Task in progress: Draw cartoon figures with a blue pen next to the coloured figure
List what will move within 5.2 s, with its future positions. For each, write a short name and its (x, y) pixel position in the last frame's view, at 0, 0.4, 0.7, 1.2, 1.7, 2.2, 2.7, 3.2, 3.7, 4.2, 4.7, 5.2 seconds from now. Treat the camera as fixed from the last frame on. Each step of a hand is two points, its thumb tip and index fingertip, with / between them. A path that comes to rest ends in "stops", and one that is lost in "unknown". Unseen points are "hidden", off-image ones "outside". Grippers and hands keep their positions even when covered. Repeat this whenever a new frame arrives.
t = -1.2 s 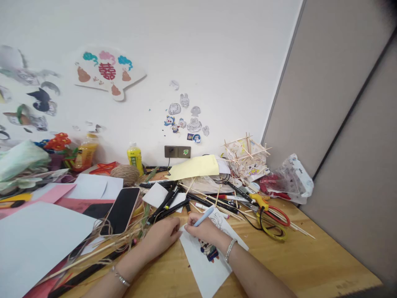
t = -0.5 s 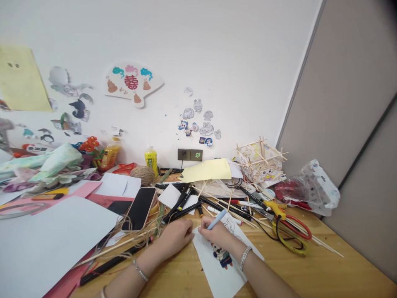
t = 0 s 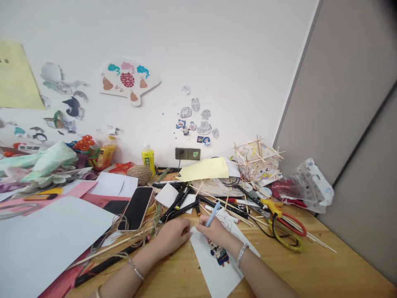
light blue pen: (213, 214) (240, 205) (231, 207) (218, 218) (213, 222) (211, 226) (211, 226) (211, 225) (213, 223) stops
right hand: (197, 226)/(204, 230) (218, 197)/(222, 206) (221, 197)/(221, 194) (201, 217)/(202, 219) (200, 223)/(205, 231) stops

